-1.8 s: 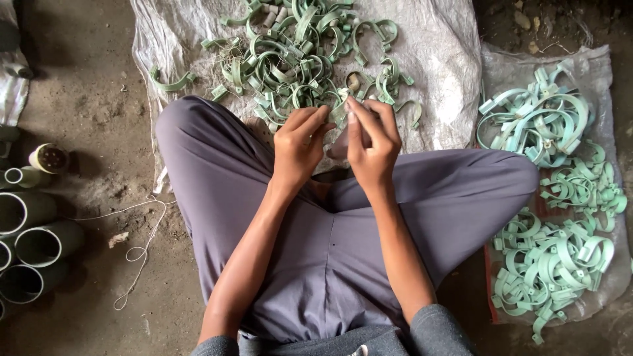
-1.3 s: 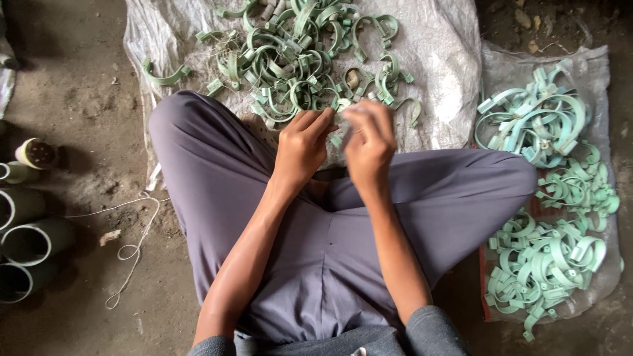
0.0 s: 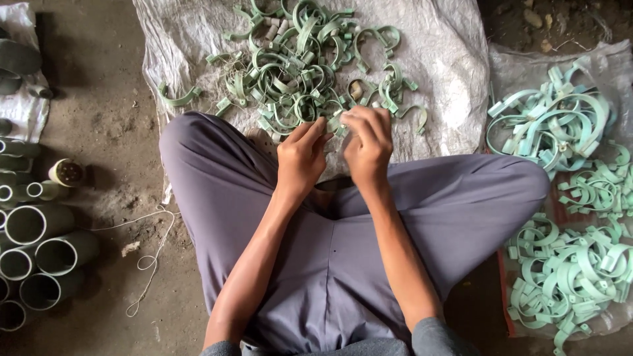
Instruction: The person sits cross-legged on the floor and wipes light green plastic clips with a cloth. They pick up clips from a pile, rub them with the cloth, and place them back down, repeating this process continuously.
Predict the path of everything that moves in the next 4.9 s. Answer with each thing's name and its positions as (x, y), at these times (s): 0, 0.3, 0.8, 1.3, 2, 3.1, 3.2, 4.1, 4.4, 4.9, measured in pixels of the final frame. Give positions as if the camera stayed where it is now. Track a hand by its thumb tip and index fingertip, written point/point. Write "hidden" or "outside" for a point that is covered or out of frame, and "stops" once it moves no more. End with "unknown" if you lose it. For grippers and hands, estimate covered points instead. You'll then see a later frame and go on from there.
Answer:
light green curved plastic clip: (332, 124) (330, 129) (341, 124) (337, 115) (318, 92) (343, 128) (343, 128) (329, 127) stops
small pinkish-brown cloth: (349, 140) (342, 147) (362, 141) (366, 147) (324, 131) (357, 143) (357, 144) (338, 131) (339, 133) (344, 134)
left hand: (330, 132)/(327, 120) (332, 134)/(328, 122) (335, 134)/(332, 122) (315, 115)/(312, 89) (314, 118)/(312, 115) (335, 137)/(336, 124) (340, 135)/(339, 120) (331, 132)/(329, 121) stops
right hand: (357, 118)/(344, 121) (350, 126)/(331, 132) (368, 109)/(363, 108) (369, 115)/(371, 94) (326, 136)/(311, 137) (359, 117)/(352, 119) (359, 117)/(355, 118) (340, 127)/(330, 126) (336, 129)/(326, 128) (342, 130)/(335, 135)

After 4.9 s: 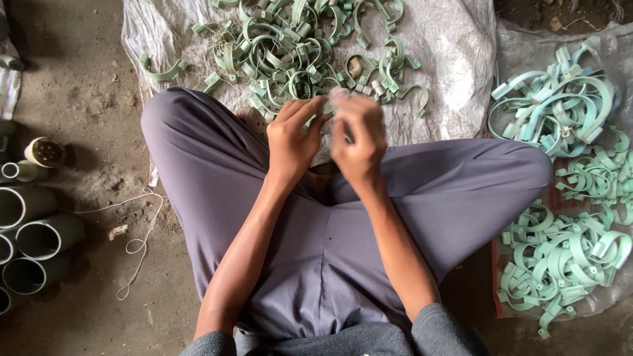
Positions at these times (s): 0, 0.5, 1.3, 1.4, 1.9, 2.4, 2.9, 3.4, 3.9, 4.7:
light green curved plastic clip: (327, 107) (326, 105) (328, 106) (330, 105) (326, 99) (336, 101) (322, 88) (320, 108) (326, 106) (335, 106)
small pinkish-brown cloth: (342, 116) (339, 120) (345, 116) (349, 117) (345, 119) (354, 108) (330, 118) (328, 122) (334, 126) (356, 129)
left hand: (326, 111)/(324, 99) (323, 111)/(320, 94) (326, 114)/(322, 100) (327, 114)/(323, 97) (318, 109)/(318, 87) (330, 112)/(327, 98) (313, 106)/(309, 91) (314, 110)/(320, 101) (320, 110)/(324, 99) (328, 108)/(331, 97)
right hand: (341, 111)/(332, 117) (345, 99)/(345, 113) (351, 105)/(345, 114) (353, 104)/(344, 109) (363, 96)/(359, 75) (364, 99)/(362, 81) (340, 107)/(334, 99) (341, 112)/(332, 98) (343, 106)/(334, 97) (378, 92)/(370, 80)

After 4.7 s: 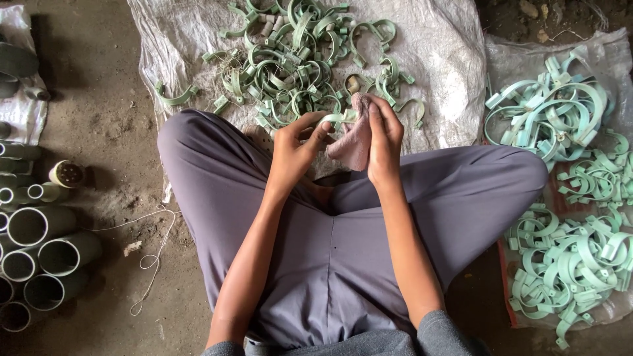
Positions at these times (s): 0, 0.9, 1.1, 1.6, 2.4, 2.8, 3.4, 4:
small pinkish-brown cloth: (354, 138) (341, 148) (345, 146) (369, 136) (352, 143) (346, 140) (350, 130) (343, 143)
left hand: (327, 120)/(330, 111) (332, 133)/(329, 121) (334, 130)/(335, 121) (333, 132)/(333, 122) (334, 129)/(333, 117) (329, 127)/(330, 118) stops
right hand: (372, 104)/(365, 94) (347, 119)/(337, 112) (348, 117)/(342, 112) (379, 109)/(376, 104) (359, 109)/(353, 105) (352, 121)/(352, 116) (351, 119)/(342, 117) (355, 119)/(341, 113)

